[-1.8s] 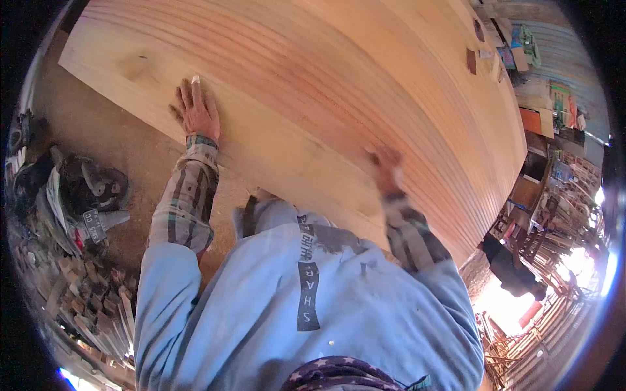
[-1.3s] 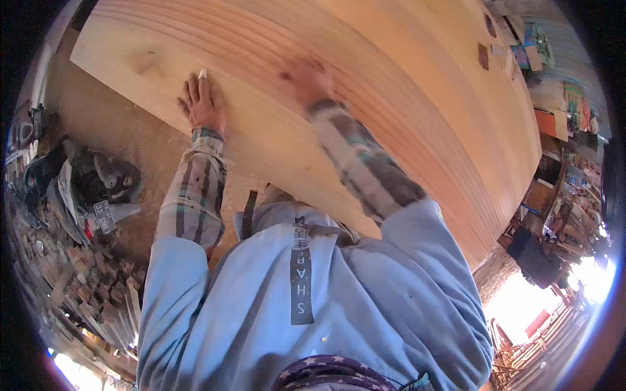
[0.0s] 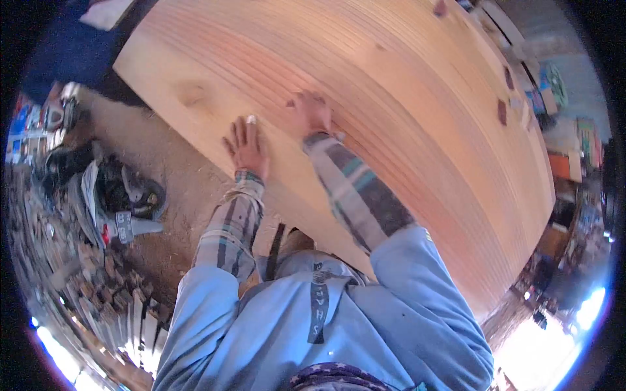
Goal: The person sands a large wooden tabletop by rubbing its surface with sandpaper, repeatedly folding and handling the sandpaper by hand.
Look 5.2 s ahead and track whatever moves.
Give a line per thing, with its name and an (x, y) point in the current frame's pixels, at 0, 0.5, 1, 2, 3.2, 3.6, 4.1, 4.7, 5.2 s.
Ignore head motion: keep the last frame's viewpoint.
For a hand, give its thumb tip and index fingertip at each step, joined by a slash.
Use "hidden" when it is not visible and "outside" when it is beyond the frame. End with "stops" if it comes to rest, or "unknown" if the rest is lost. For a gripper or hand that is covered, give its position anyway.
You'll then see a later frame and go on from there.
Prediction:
small folded piece of dark red sandpaper: (292, 103) (395, 194) (422, 201) (323, 110) (395, 177) (313, 112) (336, 125) (390, 175) (380, 166)
right hand: (297, 113)/(302, 110) (392, 198)/(392, 190) (415, 203)/(417, 195) (325, 116)/(331, 113) (389, 174)/(394, 175) (313, 119)/(315, 110) (337, 131)/(339, 128) (387, 175)/(389, 175) (377, 167)/(379, 163)

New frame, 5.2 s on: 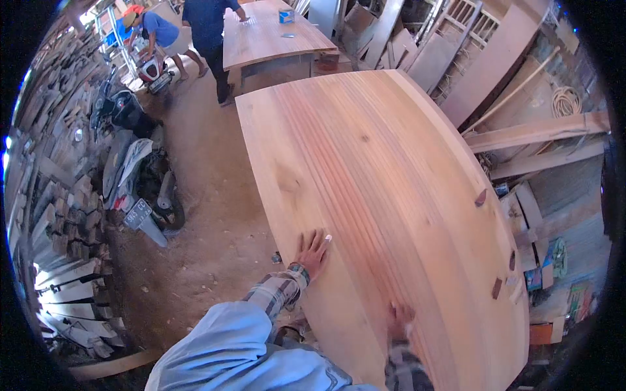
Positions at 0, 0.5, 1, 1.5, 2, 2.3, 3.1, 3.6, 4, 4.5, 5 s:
small folded piece of dark red sandpaper: (393, 307) (373, 262) (391, 300) (410, 350) (391, 297) (412, 352) (410, 342) (406, 330) (374, 253) (404, 306) (357, 200)
left hand: (327, 253)/(327, 237) (326, 255)/(327, 238) (326, 254)/(328, 238) (335, 272)/(331, 255) stops
right hand: (391, 307)/(394, 305) (374, 264)/(377, 266) (388, 302)/(390, 300) (407, 345)/(411, 344) (390, 298)/(392, 299) (409, 348)/(410, 346) (408, 340)/(410, 339) (404, 328)/(405, 327) (372, 254)/(376, 252) (399, 300)/(401, 301) (354, 203)/(358, 200)

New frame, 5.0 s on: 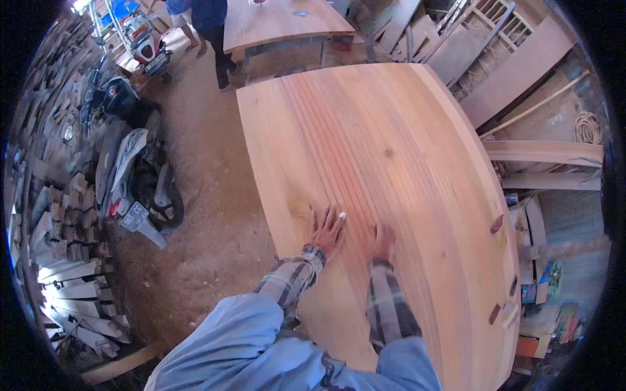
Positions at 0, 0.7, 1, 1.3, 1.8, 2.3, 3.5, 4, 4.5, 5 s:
small folded piece of dark red sandpaper: (376, 231) (380, 234) (415, 342) (379, 235) (425, 390) (414, 361) hidden (415, 353) (422, 388) (422, 378)
left hand: (343, 233)/(341, 215) (344, 236)/(344, 216) (349, 234)/(347, 216) (348, 235)/(347, 215) (365, 273)/(369, 256) (415, 364)/(416, 362) (410, 360)/(414, 360) (412, 355)/(415, 356) (421, 389)/(421, 389) outside
right hand: (372, 234)/(377, 231) (380, 241)/(384, 238) (407, 334)/(410, 335) (378, 249)/(379, 240) (423, 382)/(422, 381) outside outside stops

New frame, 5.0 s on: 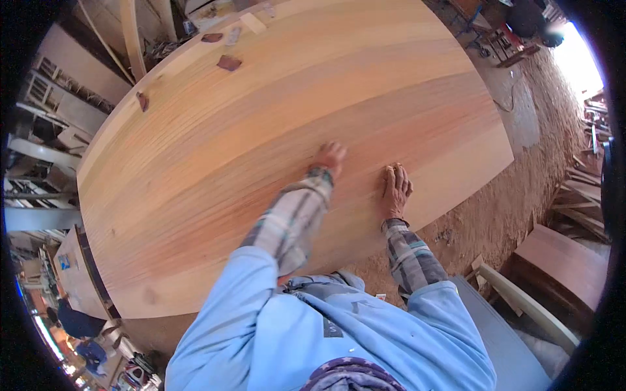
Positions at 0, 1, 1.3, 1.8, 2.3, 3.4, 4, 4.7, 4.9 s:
small folded piece of dark red sandpaper: (287, 173) (230, 197) (326, 149) (230, 197) hidden (285, 175) (282, 178) (208, 219) (191, 229)
left hand: (332, 157)/(337, 150) (233, 197)/(238, 193) (317, 159)/(322, 152) (232, 198)/(237, 192) (250, 192)/(253, 185) (275, 183)/(281, 178) (274, 187)/(277, 179) (203, 217)/(204, 214) (187, 229)/(188, 227)
right hand: (386, 181)/(390, 167) (383, 181)/(389, 167) (385, 180)/(391, 166) (385, 180)/(390, 166) (381, 181)/(387, 167) (380, 182)/(387, 168) (377, 180)/(385, 167) (279, 212)/(290, 200) (278, 209)/(282, 198)

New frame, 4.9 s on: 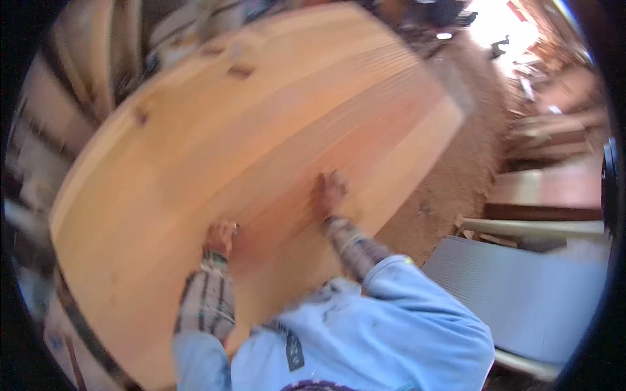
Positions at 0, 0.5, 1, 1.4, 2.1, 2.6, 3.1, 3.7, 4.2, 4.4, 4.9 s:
small folded piece of dark red sandpaper: (235, 230) (280, 190) (215, 245) (217, 244) (222, 243) (291, 190) (254, 220) (212, 256) (295, 176) (271, 196) (291, 182)
left hand: (230, 231)/(231, 228) (272, 200)/(277, 190) (216, 248)/(216, 241) (230, 233)/(233, 223) (224, 244)/(225, 239) (280, 200)/(283, 193) (247, 227)/(246, 221) (214, 255)/(212, 252) (295, 179)/(296, 175) (276, 193)/(275, 190) (294, 184)/(297, 177)
right hand: (321, 184)/(325, 171) (318, 177)/(326, 165) (320, 179)/(327, 167) (319, 179)/(326, 166) (318, 179)/(326, 166) (321, 178)/(327, 166) (319, 179)/(327, 166) (370, 161)/(377, 147) stops

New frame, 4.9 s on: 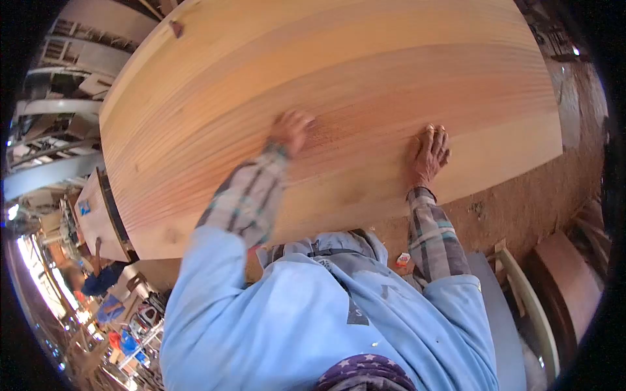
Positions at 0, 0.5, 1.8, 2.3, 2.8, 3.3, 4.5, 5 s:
small folded piece of dark red sandpaper: (301, 125) (331, 117) (190, 176) (151, 196) (177, 179) (221, 154) (183, 185) (152, 200)
left hand: (304, 129)/(310, 121) (317, 126)/(321, 119) (186, 184)/(187, 174) (152, 197)/(153, 192) (164, 190)/(164, 186) (217, 163)/(221, 157) (182, 185)/(182, 183) (156, 199)/(159, 196)
right hand: (418, 140)/(431, 127) (419, 138)/(434, 125) (241, 177)/(249, 164) (239, 177)/(247, 164) (240, 177)/(247, 164) (244, 176)/(252, 164) (244, 176)/(251, 164) (248, 176)/(256, 163)

